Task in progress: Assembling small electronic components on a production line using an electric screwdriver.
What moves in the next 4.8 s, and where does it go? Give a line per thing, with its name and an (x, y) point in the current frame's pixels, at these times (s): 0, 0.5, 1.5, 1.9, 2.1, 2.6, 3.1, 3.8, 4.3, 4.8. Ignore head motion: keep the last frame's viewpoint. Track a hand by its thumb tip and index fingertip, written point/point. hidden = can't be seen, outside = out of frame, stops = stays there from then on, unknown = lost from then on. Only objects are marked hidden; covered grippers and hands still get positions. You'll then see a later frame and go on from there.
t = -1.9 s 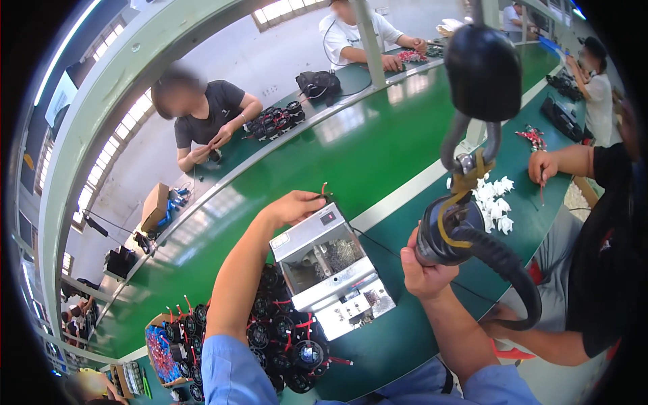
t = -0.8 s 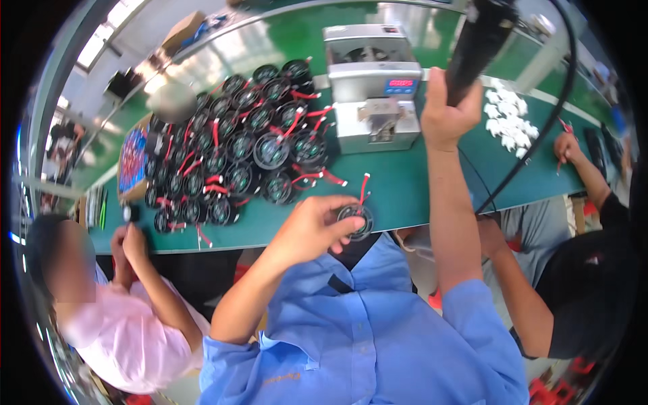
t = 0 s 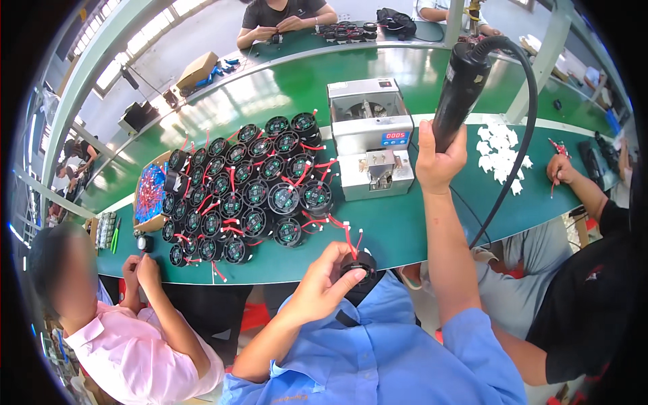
black electric screwdriver: (459, 93) (475, 145) (452, 145) (442, 242) (440, 246) (421, 250) (415, 251) (411, 244) (491, 191) (440, 100)
round black component with red wires: (358, 269) (347, 270) (344, 262) (348, 257) (344, 256) (345, 253) (346, 253) (350, 255) (358, 267) (348, 275)
left hand: (362, 269)/(361, 251) (347, 266)/(358, 257) (346, 260)/(349, 246) (351, 261)/(353, 242) (345, 257)/(350, 241) (347, 252)/(351, 238) (348, 252)/(351, 237) (353, 254)/(357, 242) (354, 278)/(359, 245) (353, 279)/(360, 247)
right hand: (423, 122)/(435, 120) (418, 186)/(430, 106) (466, 164)/(423, 90) (495, 301)/(447, 142) (486, 305)/(442, 147) (458, 312)/(413, 152) (437, 316)/(399, 163) (425, 300)/(375, 168) (519, 234)/(466, 128) (437, 129)/(409, 89)

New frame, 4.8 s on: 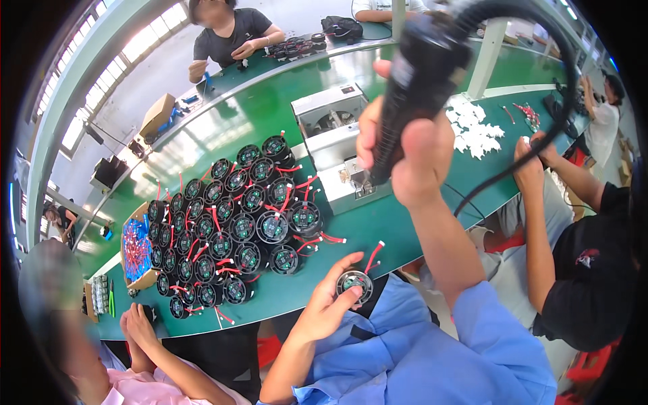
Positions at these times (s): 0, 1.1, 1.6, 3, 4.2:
black electric screwdriver: (413, 91) (443, 239) (425, 244) (426, 112) (423, 123)
round black component with red wires: (354, 288) (364, 263) (365, 261) (347, 301) (158, 237)
left hand: (361, 290)/(359, 258) (363, 264)/(364, 251) (363, 262)/(364, 250) (341, 311)/(344, 285) (145, 224)/(149, 235)
right hand: (419, 120)/(378, 87) (500, 288)/(413, 150) (479, 295)/(394, 158) (405, 126)/(415, 99) (395, 157)/(401, 142)

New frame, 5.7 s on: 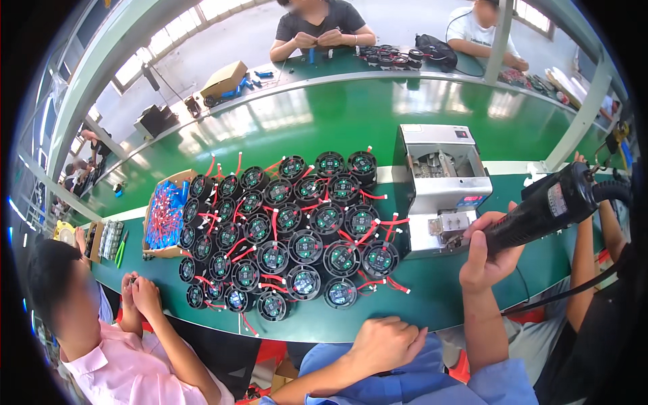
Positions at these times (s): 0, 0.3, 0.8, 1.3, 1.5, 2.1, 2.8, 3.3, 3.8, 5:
black electric screwdriver: (532, 213) (530, 214) (547, 185) (531, 199) (530, 204) (589, 215) (573, 223) (576, 221) (566, 196) (565, 223)
round black component with red wires: (361, 164) (361, 164) (361, 164) (355, 192) (354, 192) (322, 78) (356, 67) (357, 65) hidden hidden
round black component with red wires: hidden hidden hidden hidden hidden (326, 168) (326, 168) (326, 168) (326, 168) (301, 102)
left hand: (422, 331)/(404, 341) (421, 331)/(403, 341) (359, 239)/(347, 229) (364, 190)/(363, 167) (360, 191)/(359, 173) (330, 83)/(326, 73) (359, 70)/(355, 58) (363, 53)/(350, 35) (342, 98)/(320, 99) (307, 111)/(294, 101)
right hand: (476, 233)/(512, 201) (476, 232)/(510, 203) (507, 201)/(523, 192) (501, 208)/(517, 198) (498, 213)/(519, 200) (549, 200)/(568, 188) (553, 213)/(566, 209) (557, 215)/(570, 206) (514, 188)/(529, 170) (520, 206)/(530, 202)

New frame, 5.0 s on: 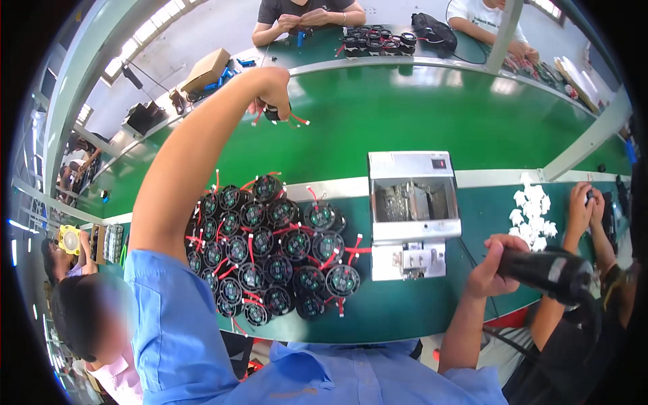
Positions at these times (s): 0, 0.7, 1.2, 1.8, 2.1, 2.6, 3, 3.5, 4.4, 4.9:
black electric screwdriver: (542, 270) (525, 262) (513, 256) (532, 275) (549, 282) (524, 245) (517, 253) (525, 264) (549, 297) (518, 277)
round black component with red wires: (275, 109) (301, 50) (328, 49) hidden hidden hidden hidden hidden hidden hidden
round black component with red wires: (320, 217) (320, 217) (320, 217) (320, 217) (320, 217) (324, 210) (322, 214) (306, 157) (275, 80) (296, 56)
left hand: (282, 117)/(269, 106) (319, 58)/(312, 49) (326, 58)/(323, 22) (318, 59)/(310, 23) (317, 123)/(310, 105) (340, 222)/(344, 195) (347, 225)/(339, 202) (325, 166)/(321, 153) (291, 79)/(286, 77) (300, 42)/(294, 50)
right hand: (498, 241)/(510, 238) (503, 245)/(527, 237) (493, 254)/(518, 242) (511, 255)/(533, 242) (510, 246)/(526, 234) (475, 238)/(492, 232) (473, 239)/(490, 232) (484, 241)/(498, 238) (500, 254)/(519, 249) (496, 264)/(516, 255)

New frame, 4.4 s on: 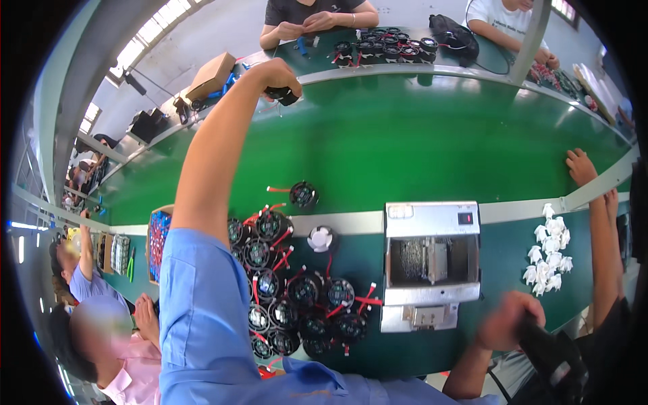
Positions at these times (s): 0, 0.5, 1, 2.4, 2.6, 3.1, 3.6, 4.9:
black electric screwdriver: (552, 356) (527, 333) (536, 332) (537, 330) (537, 331) (552, 328) (546, 330) (524, 347)
round black component with red wires: (281, 93) (306, 62) hidden hidden hidden hidden hidden hidden
round black component with red wires: (303, 194) (303, 194) (303, 194) (330, 262) (335, 257) (322, 204) (333, 259) (299, 66)
left hand: (298, 93)/(293, 90) (309, 47)/(303, 55) (294, 69)/(288, 73) (326, 278)/(336, 253) (332, 272)/(337, 247) (329, 221)/(334, 205) (346, 279)/(343, 253) (290, 49)/(285, 58)
right hand: (513, 310)/(533, 302) (508, 319)/(529, 307) (512, 315)/(533, 302) (503, 295)/(517, 291) (502, 295)/(516, 291) (509, 291)/(523, 286) (508, 295)/(525, 289) (501, 316)/(522, 305)

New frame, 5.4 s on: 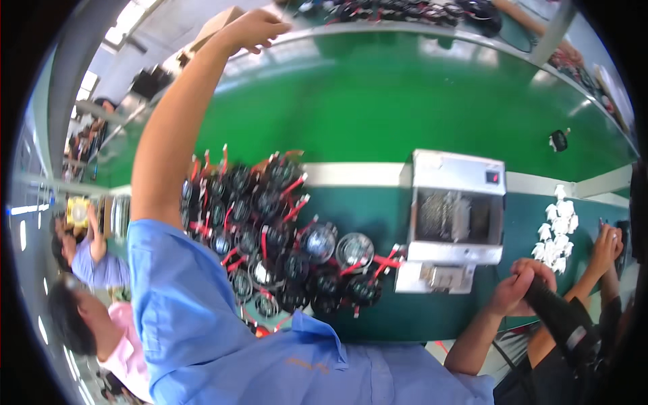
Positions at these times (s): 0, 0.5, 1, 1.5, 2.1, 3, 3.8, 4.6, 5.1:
black electric screwdriver: (562, 319) (553, 288) (548, 289) (547, 310) (540, 330) (532, 325) (531, 334) (535, 313) (530, 319)
bunch of round black wired components: (280, 172) (282, 190) (312, 165) (314, 126) outside (343, 6) (343, 6) hidden hidden
round black component with red wires: hidden hidden hidden hidden hidden (352, 49) (365, 50) (343, 14) (344, 14)
left hand: (277, 36)/(275, 35) (307, 191)/(289, 168) (332, 149)/(324, 132) (339, 92)/(328, 86) outside outside (387, 54)/(362, 27) outside outside
right hand: (528, 268)/(541, 263) (509, 253)/(527, 248) (508, 254)/(527, 250) (511, 264)/(529, 260) (508, 271)/(526, 266) (509, 286)/(527, 277) (507, 283)/(528, 276) (509, 280)/(532, 267) (505, 288)/(530, 275)

